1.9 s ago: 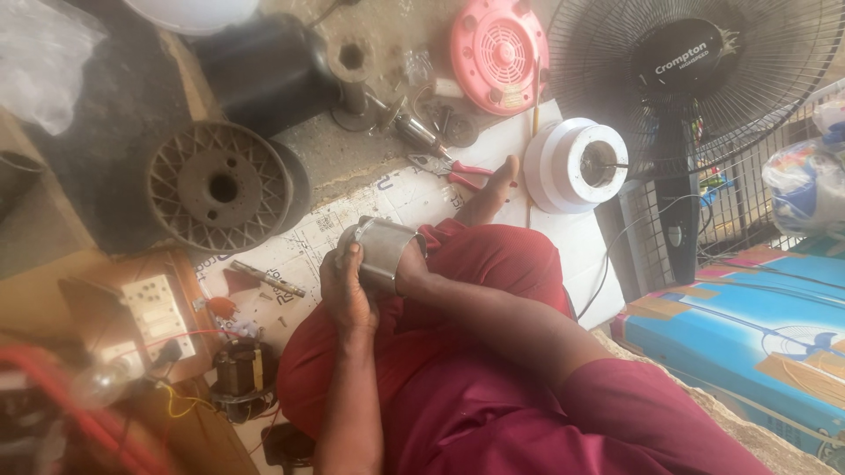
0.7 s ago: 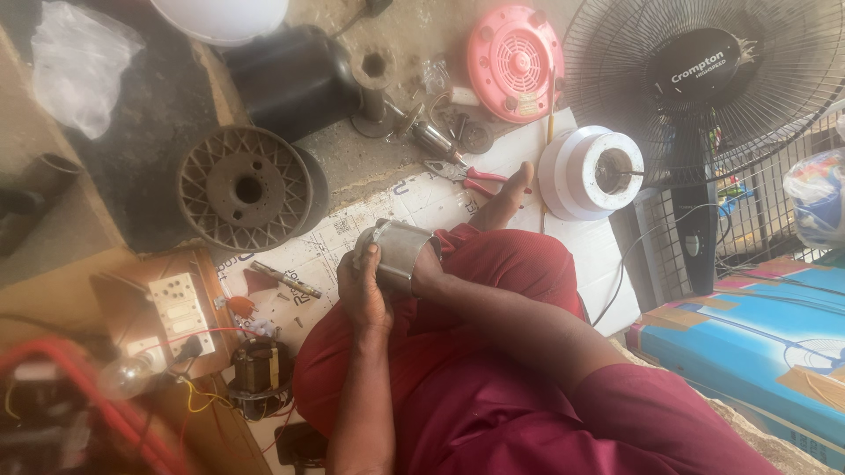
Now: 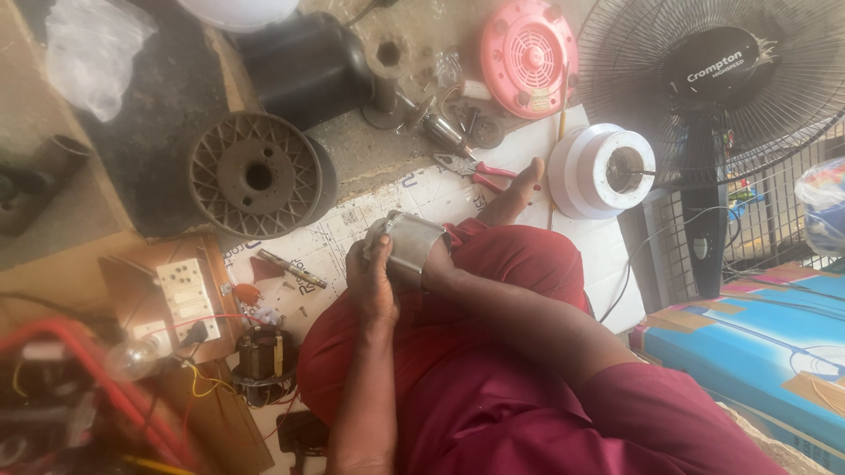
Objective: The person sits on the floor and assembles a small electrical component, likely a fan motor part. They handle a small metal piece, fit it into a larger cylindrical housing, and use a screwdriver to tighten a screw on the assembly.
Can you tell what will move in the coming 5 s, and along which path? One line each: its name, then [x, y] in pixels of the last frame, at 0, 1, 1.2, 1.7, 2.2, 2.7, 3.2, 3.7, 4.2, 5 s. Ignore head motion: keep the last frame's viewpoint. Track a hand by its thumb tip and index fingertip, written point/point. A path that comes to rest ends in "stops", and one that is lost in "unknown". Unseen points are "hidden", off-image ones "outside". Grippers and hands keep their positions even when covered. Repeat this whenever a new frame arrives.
cylindrical metal motor housing: [405, 247] [408, 243] [402, 246] [380, 237] [376, 238] [388, 258] [408, 262] [409, 259] stops
left hand: [383, 239]/[381, 237] [386, 238]/[380, 233] [375, 240]/[374, 233] [327, 234]/[343, 221] [322, 240]/[349, 221] [345, 253]/[364, 237] [383, 258]/[386, 251] [385, 257]/[383, 256] [388, 259]/[390, 249] [391, 258]/[396, 243]
right hand: [388, 243]/[369, 242] [387, 255]/[385, 247] [380, 254]/[373, 235] [462, 179]/[472, 180] [448, 195]/[453, 198] [442, 247]/[437, 245] [399, 262]/[388, 246] [412, 236]/[392, 232] [409, 233]/[387, 233] [395, 256]/[380, 254]

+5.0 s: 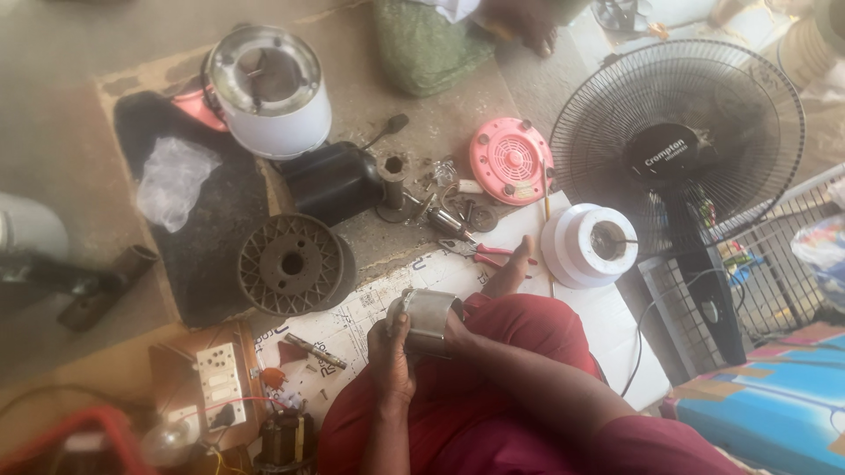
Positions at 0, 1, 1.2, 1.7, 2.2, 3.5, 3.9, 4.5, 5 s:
cylindrical metal motor housing: [426, 321] [424, 319] [425, 320] [430, 319] [431, 319] [421, 311] [408, 295] [402, 276] [404, 284]
left hand: [401, 318]/[407, 306] [403, 318]/[406, 303] [403, 317]/[409, 302] [407, 317]/[413, 305] [407, 317]/[410, 307] [395, 312]/[406, 296] [378, 298]/[392, 284] [408, 297]/[377, 283] [405, 296]/[390, 288]
right hand: [408, 319]/[395, 318] [406, 317]/[393, 313] [408, 318]/[393, 313] [412, 327]/[402, 319] [411, 327]/[403, 321] [423, 297]/[406, 297] [430, 286]/[421, 282] [422, 294]/[420, 264] [444, 269]/[435, 260]

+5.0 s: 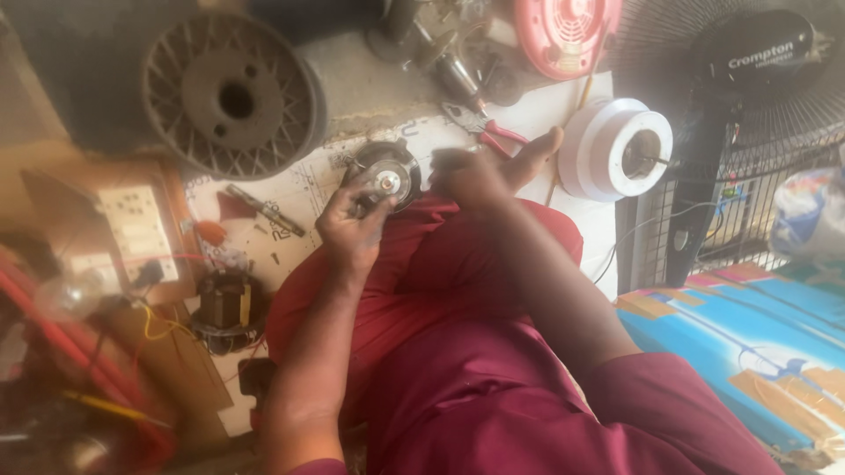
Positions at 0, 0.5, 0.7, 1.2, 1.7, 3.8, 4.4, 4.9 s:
left hand: [392, 194]/[376, 182] [239, 265]/[232, 257] [60, 397]/[50, 399] outside outside outside outside outside
right hand: [437, 171]/[429, 158] [547, 206]/[553, 190] [525, 185]/[530, 170] [504, 178]/[507, 160] [454, 239]/[452, 222] [532, 206]/[532, 196] [529, 202]/[535, 194] [517, 210]/[524, 201]

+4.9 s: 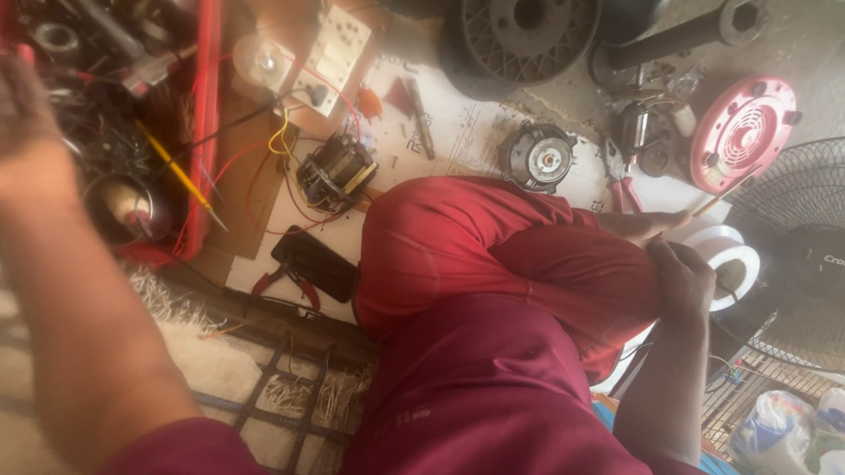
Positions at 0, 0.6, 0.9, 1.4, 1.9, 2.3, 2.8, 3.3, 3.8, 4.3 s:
cylindrical metal motor housing: [539, 157] [539, 157] [539, 157] [539, 157] [511, 163] [517, 170] [509, 172] [514, 170] [521, 166] [525, 156]
green-handled screwdriver with yellow shaft: hidden hidden [703, 213] outside [840, 282] outside outside outside outside [796, 195]
left hand: [75, 113]/[90, 95] [521, 250]/[531, 221] [534, 266]/[550, 237] [497, 148]/[472, 129] [486, 155]/[475, 147] [495, 162]/[488, 158] [504, 163]/[504, 155] [510, 158]/[507, 150] [518, 160]/[514, 152] [532, 141]/[523, 143]
right hand: [656, 246]/[658, 245] [761, 201]/[747, 176] outside outside outside outside outside outside outside outside

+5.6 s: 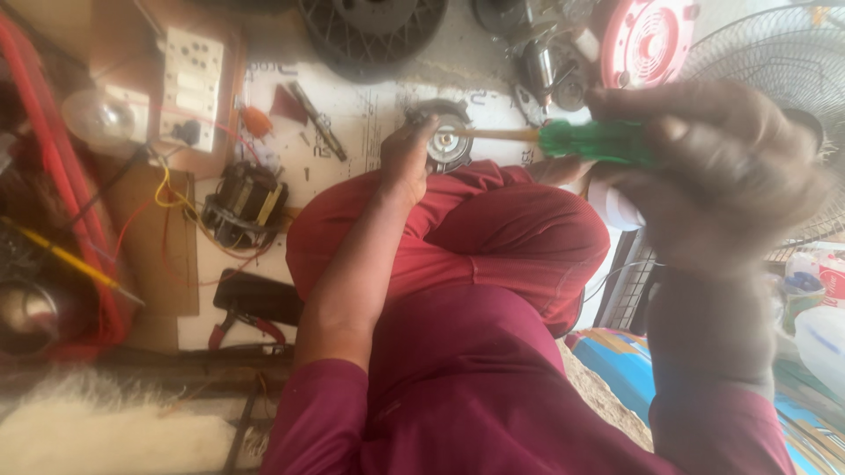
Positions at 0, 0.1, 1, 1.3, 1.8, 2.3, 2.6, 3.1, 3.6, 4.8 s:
cylindrical metal motor housing: [440, 135] [441, 133] [423, 129] hidden hidden hidden hidden [438, 142] [437, 151] [440, 151]
green-handled screwdriver with yellow shaft: [561, 137] [567, 142] hidden hidden hidden hidden hidden hidden hidden [587, 175]
left hand: [434, 119]/[434, 117] [435, 119]/[431, 117] [415, 122]/[420, 117] [411, 126]/[427, 117] [401, 141]/[423, 133] [416, 143]/[418, 135] [418, 145]/[415, 138] [433, 137]/[437, 134] [436, 130]/[427, 132] [431, 131]/[432, 129]
right hand: [586, 173]/[641, 110] [582, 174]/[646, 114] [538, 193]/[589, 138] [571, 173]/[661, 113] [563, 183]/[615, 135] [563, 192]/[616, 136] [560, 189]/[605, 139] [549, 198]/[602, 159] [594, 206]/[672, 154] [544, 208]/[587, 180]

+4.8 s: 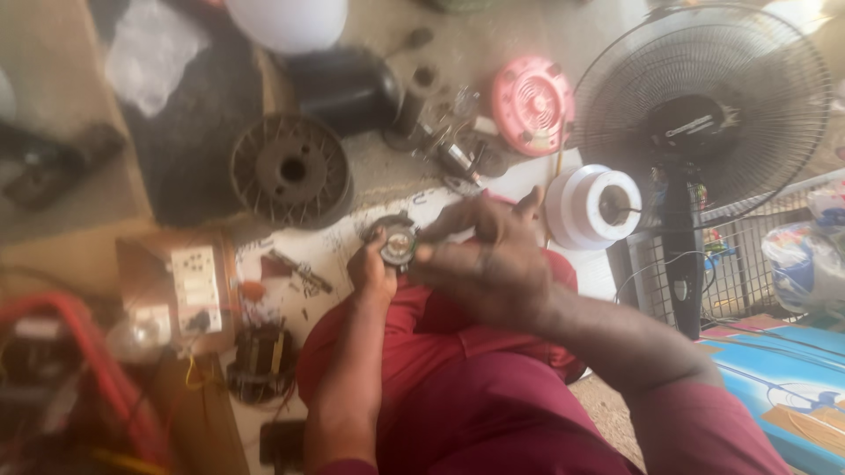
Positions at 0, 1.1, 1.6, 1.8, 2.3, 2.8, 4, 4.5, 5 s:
cylindrical metal motor housing: [393, 244] [395, 230] stops
green-handled screwdriver with yellow shaft: [417, 244] [454, 204] [446, 210] [442, 210] [422, 227] [417, 213] [443, 202] [432, 221] [442, 218]
left hand: [379, 232]/[382, 229] [403, 219]/[394, 211] [405, 220]/[396, 210] [405, 221]/[395, 210] [401, 219]/[394, 209] [398, 218]/[392, 209] [390, 214]/[384, 210] stops
right hand: [410, 274]/[403, 251] [480, 211]/[487, 174] [473, 226]/[476, 201] [476, 230]/[467, 203] [430, 247]/[420, 220] [428, 237]/[432, 171] [436, 220]/[443, 169] [450, 222]/[455, 180] [439, 224]/[443, 186]

